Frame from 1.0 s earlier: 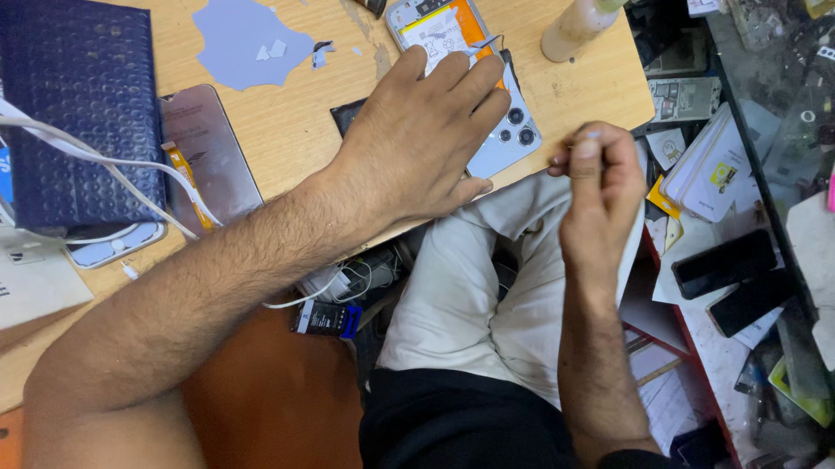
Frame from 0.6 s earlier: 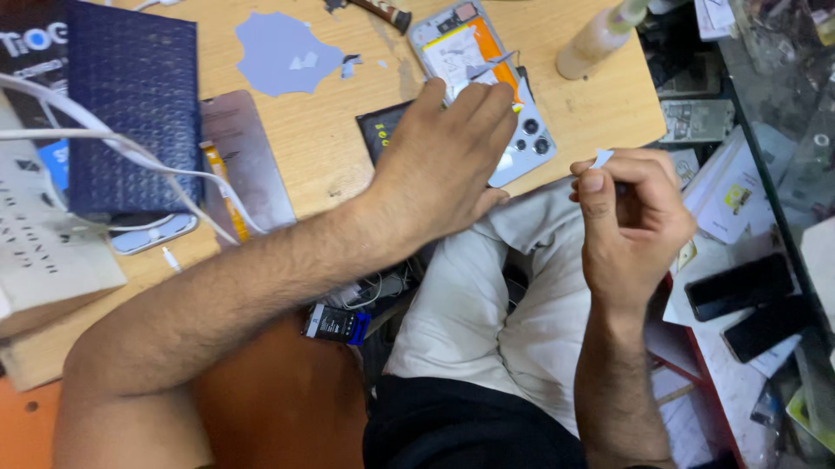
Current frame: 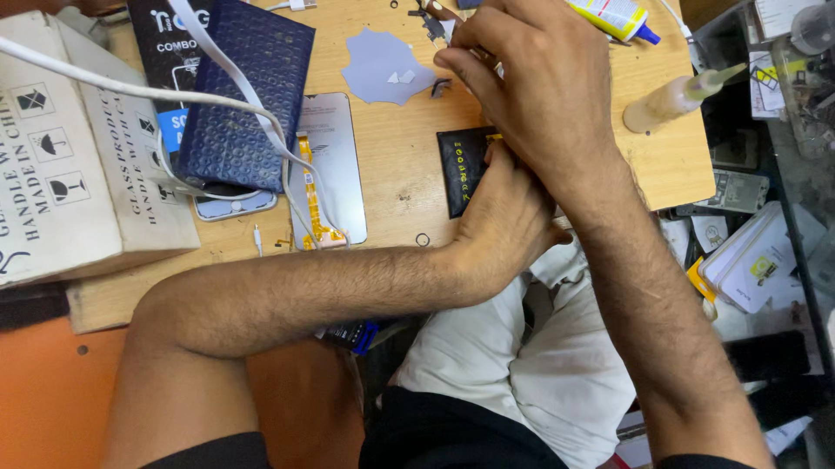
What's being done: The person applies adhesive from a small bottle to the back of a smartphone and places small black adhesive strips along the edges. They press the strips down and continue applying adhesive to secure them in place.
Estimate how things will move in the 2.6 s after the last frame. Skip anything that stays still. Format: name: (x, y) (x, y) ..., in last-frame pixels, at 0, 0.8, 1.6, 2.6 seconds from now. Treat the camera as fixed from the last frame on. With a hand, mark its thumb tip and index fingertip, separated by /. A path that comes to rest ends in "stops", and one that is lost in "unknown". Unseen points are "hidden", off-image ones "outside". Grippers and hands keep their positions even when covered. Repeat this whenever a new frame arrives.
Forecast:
small translucent bottle with green nozzle: (669, 102) (669, 102) (722, 175) (728, 163)
small pale blue back-cover fragment: (447, 27) (404, 81) stops
left hand: (560, 240)/(519, 186) (551, 233)/(552, 154) (549, 227)/(548, 150) (548, 227)/(547, 149)
right hand: (454, 66)/(470, 49) (642, 127)/(711, 100) (723, 182)/(728, 165) (727, 157)/(723, 152)

